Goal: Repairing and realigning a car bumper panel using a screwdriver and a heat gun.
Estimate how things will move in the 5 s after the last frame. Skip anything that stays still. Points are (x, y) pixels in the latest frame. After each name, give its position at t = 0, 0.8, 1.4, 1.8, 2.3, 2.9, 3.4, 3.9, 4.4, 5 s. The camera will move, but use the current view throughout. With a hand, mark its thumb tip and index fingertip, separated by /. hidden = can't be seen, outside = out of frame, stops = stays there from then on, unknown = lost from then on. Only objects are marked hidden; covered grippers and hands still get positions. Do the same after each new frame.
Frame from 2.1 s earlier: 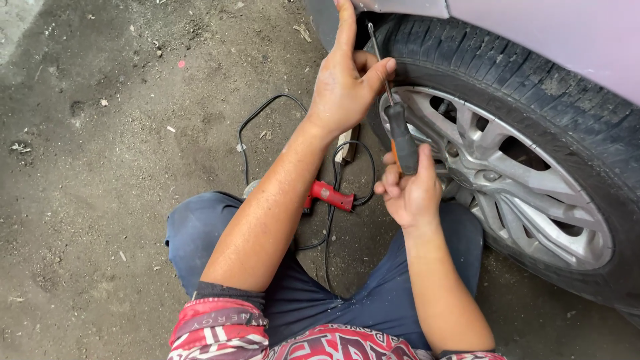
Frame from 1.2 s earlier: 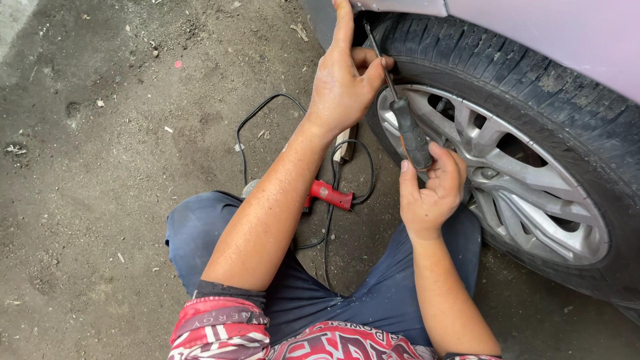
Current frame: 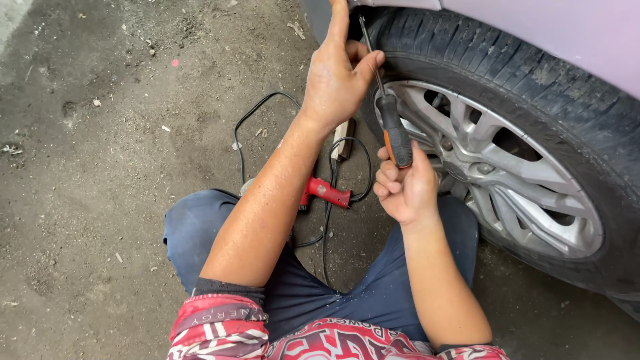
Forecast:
right hand: (413, 139)/(383, 149) (401, 158)/(404, 138) (413, 142)/(397, 145) (421, 151)/(404, 136) (414, 142)/(397, 145) (416, 152)/(397, 140) (415, 153)/(398, 148) (397, 164)/(423, 146) (426, 150)/(407, 150) (415, 152)/(400, 139)

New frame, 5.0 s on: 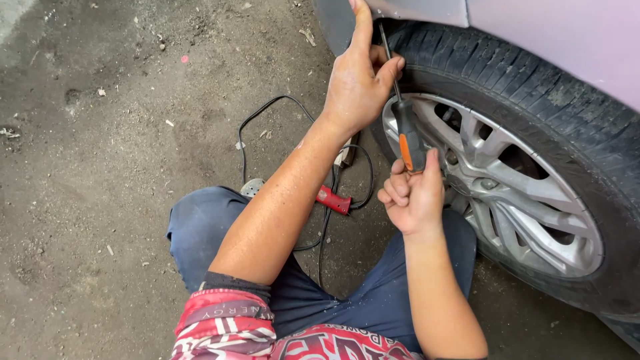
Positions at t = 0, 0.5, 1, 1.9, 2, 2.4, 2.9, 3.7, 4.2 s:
right hand: (424, 162)/(409, 148) (440, 148)/(397, 160) (436, 157)/(411, 149) (411, 160)/(430, 147) (443, 151)/(401, 154) (422, 157)/(417, 147) (419, 159)/(425, 144) (425, 151)/(429, 132) (425, 150)/(423, 131)

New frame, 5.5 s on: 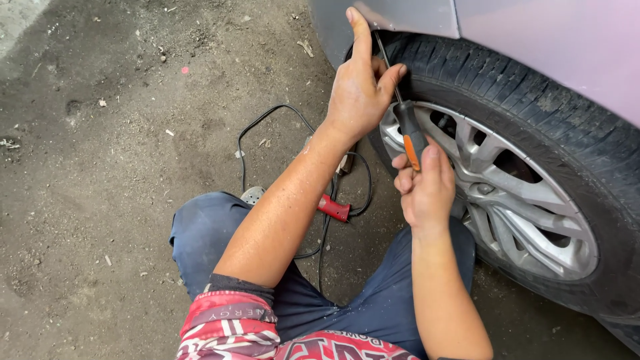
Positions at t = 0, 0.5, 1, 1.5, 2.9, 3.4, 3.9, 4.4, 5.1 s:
black and orange screwdriver: (406, 116) (421, 145) (388, 184) (385, 188) (382, 194) (384, 194) stops
left hand: (400, 68)/(343, 10) (402, 66)/(342, 8) (311, 18)/(308, 8) (432, 69)/(350, 13) (373, 38)/outside (389, 38)/outside (401, 19)/outside (390, 32)/outside outside
right hand: (435, 146)/(415, 133) (453, 179)/(431, 160) (412, 207)/(402, 193) (410, 208)/(397, 195) (409, 209)/(393, 200) stops

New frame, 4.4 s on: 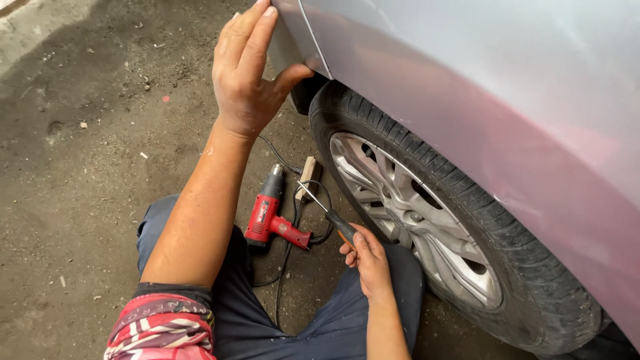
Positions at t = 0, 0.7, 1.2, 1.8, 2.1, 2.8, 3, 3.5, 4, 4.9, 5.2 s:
black and orange screwdriver: (336, 220) (338, 218) (333, 223) (157, 213) (171, 215) (149, 235) (130, 276) (159, 172) (208, 121) (211, 109) (216, 117)
red heat gun: (266, 210) (266, 210) (266, 210) (266, 210) (256, 213) (217, 216) (211, 243) (225, 289) (239, 287) (340, 243) (342, 243)
left hand: (310, 71)/(271, 9) (247, 38)/outside (238, 60)/(223, 36) (180, 248)/(191, 238) (179, 236)/(190, 230) (154, 250)/(154, 245) (128, 295)/(128, 282) (137, 193)/(156, 162) (193, 137)/(210, 111) (192, 125)/(213, 100) (202, 136)/(219, 108)
right hand: (358, 234)/(347, 226) (361, 233)/(348, 227) (345, 249)/(341, 230) (311, 199)/(307, 189) (289, 246)/(300, 223) (221, 273)/(250, 250) (198, 319)/(224, 298) (236, 346)/(250, 321) (225, 332)/(234, 312) (295, 292)/(282, 260) (293, 288)/(280, 257)

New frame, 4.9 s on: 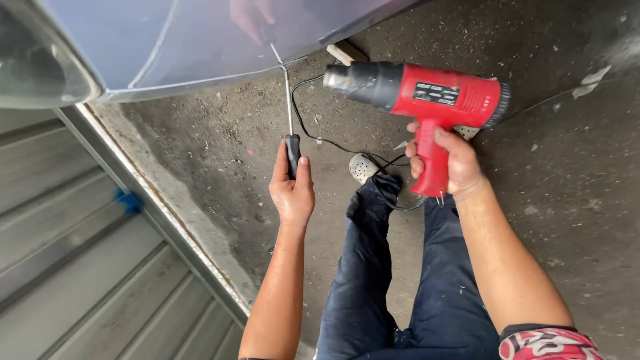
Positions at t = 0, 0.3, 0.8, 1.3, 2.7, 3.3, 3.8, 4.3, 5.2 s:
black and orange screwdriver: (293, 145) (300, 145) (305, 147) (317, 134) (318, 130) (321, 128) (313, 139) (312, 163) (315, 158)
red heat gun: (425, 93) (416, 99) (440, 97) (453, 110) (462, 126) (474, 140) (445, 163) (435, 179) (455, 130)
left hand: (304, 160)/(286, 141) (314, 158)/(293, 140) (319, 158)/(297, 144) (329, 143)/(312, 131) (327, 139)/(318, 126) (330, 137)/(321, 124) (324, 150)/(312, 137) (316, 176)/(307, 160) (320, 171)/(316, 158)
right hand: (442, 129)/(413, 128) (439, 131)/(411, 130) (452, 132)/(426, 129) (456, 146)/(431, 141) (420, 182)/(419, 157) (426, 188)/(421, 174) (407, 205)/(406, 186) (396, 217)/(402, 204) (435, 178)/(428, 160)

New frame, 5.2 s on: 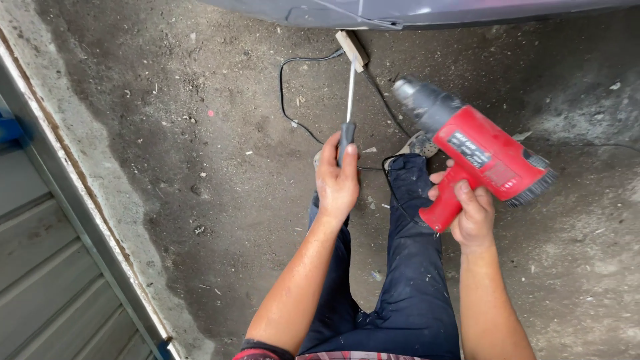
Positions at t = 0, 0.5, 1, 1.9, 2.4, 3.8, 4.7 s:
black and orange screwdriver: (348, 133) (404, 269) (412, 320) (386, 309) (340, 143) (329, 135) (409, 57)
red heat gun: (473, 145) (493, 135) (512, 121) (492, 152) (425, 99) (357, 96) (366, 170)
left hand: (352, 147)/(345, 134) (404, 281)/(394, 277) (410, 321)/(410, 323) (391, 318)/(387, 311) (347, 155)/(335, 140) (334, 146)/(327, 134) (358, 78)/(338, 76)
right hand: (463, 181)/(453, 164) (487, 174)/(468, 158) (501, 165)/(480, 144) (467, 194)/(459, 168) (412, 127)/(407, 109) (358, 105)/(353, 102) (421, 37)/(413, 12)

